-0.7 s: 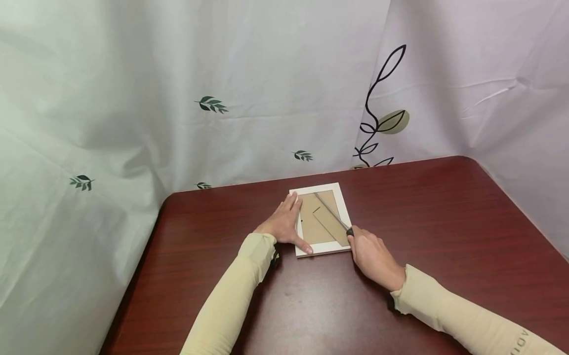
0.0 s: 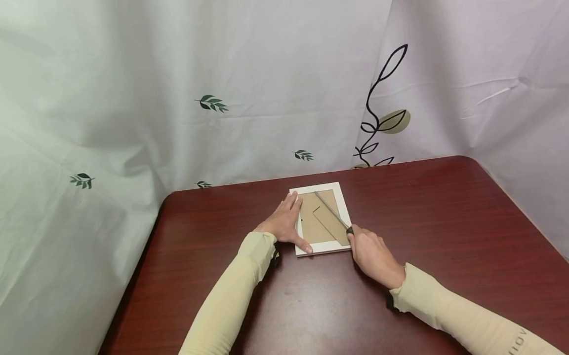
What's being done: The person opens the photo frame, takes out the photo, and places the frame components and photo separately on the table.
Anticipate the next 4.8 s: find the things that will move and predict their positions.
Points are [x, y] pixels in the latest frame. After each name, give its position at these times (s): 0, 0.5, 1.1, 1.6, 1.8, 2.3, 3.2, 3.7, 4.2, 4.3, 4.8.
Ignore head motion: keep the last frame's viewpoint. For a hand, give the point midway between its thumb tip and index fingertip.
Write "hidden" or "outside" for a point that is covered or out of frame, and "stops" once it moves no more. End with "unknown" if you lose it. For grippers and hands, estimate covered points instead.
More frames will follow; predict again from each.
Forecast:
screwdriver with black and yellow handle: [347, 227] [347, 227] [346, 226] [348, 228] [347, 228] [347, 228] [346, 226] [346, 226] [352, 220] [354, 215] [342, 185]
right hand: [349, 241] [349, 241] [349, 240] [348, 240] [348, 239] [348, 239] [347, 239] [347, 239] [349, 228] [352, 225] [342, 188]

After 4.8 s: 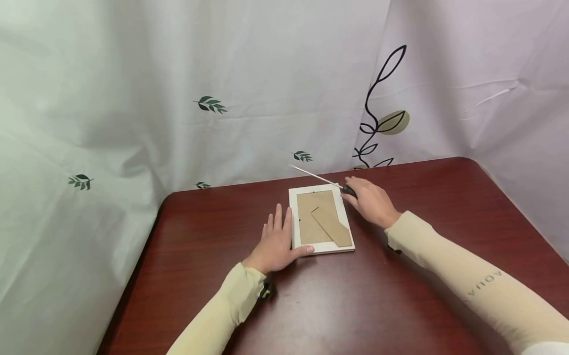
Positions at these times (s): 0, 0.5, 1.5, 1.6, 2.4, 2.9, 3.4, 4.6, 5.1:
screwdriver with black and yellow handle: [340, 186] [325, 185] [331, 192] [334, 193] [350, 201] [353, 205] [355, 207] [357, 217] [358, 223]
left hand: [298, 229] [316, 268] [309, 263] [308, 260] [302, 254] [300, 250] [297, 234] [296, 215] [295, 217]
right hand: [341, 189] [325, 185] [331, 191] [334, 192] [352, 206] [355, 211] [358, 215] [363, 229] [363, 234]

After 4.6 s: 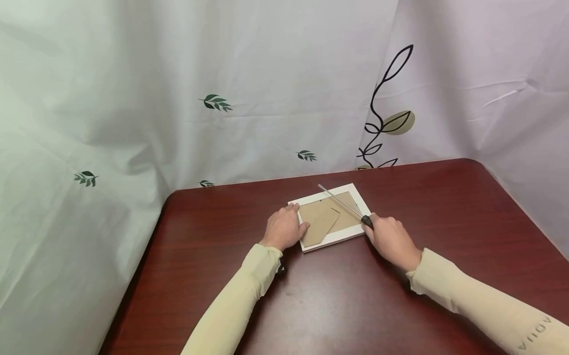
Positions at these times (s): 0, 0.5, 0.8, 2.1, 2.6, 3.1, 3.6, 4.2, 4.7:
screwdriver with black and yellow handle: [362, 217] [362, 222] [361, 223] [363, 235] [362, 237] [360, 238] [358, 240] [350, 240] [349, 241]
left hand: [300, 214] [299, 217] [296, 220] [312, 215] unknown
right hand: [367, 229] [367, 234] [367, 234] [368, 248] [365, 250] [363, 253] [360, 254] [352, 256] [350, 256]

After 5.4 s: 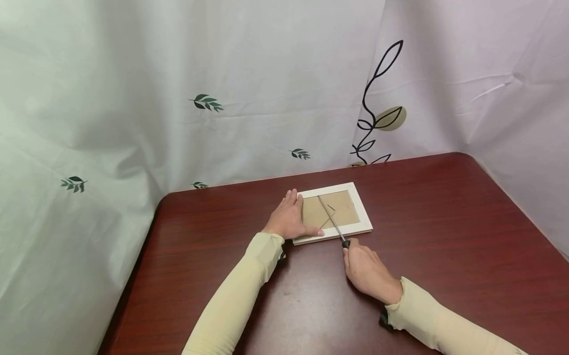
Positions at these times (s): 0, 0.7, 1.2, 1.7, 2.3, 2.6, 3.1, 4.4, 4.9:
right hand: [345, 256] [344, 256] [343, 255] [350, 245] [348, 251] stops

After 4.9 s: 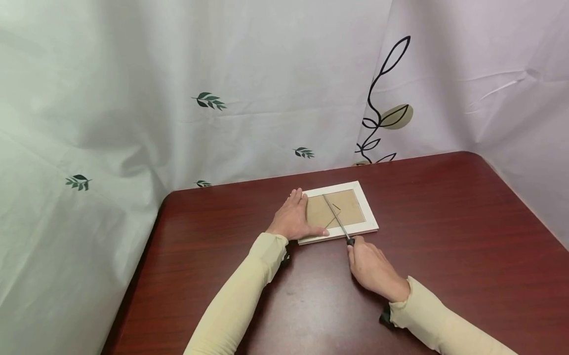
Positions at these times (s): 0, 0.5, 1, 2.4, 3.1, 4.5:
screwdriver with black and yellow handle: [349, 240] [349, 240] [348, 239] [380, 227] [447, 220] [458, 223]
right hand: [350, 252] [350, 252] [350, 252] [383, 230] [454, 227] [429, 227]

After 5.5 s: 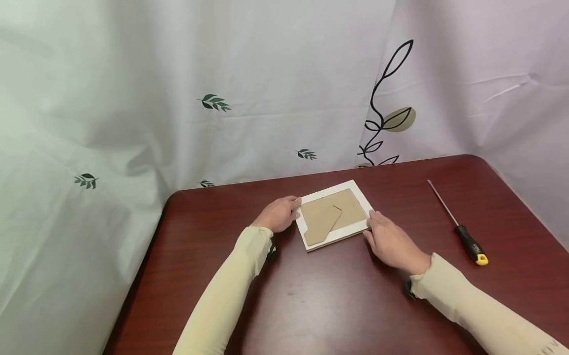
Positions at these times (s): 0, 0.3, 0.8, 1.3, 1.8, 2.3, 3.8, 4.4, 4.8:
white photo frame: [333, 214] [331, 216] [328, 217] [327, 219] [327, 219] [327, 219] [320, 208] [319, 200] [318, 197]
left hand: [296, 207] [295, 220] [298, 243] [306, 252] [304, 254] [300, 255] [294, 228] [295, 219] [299, 217]
right hand: [366, 232] [364, 218] [356, 198] [343, 191] [340, 190] [342, 181] [336, 181] [333, 176] [334, 174]

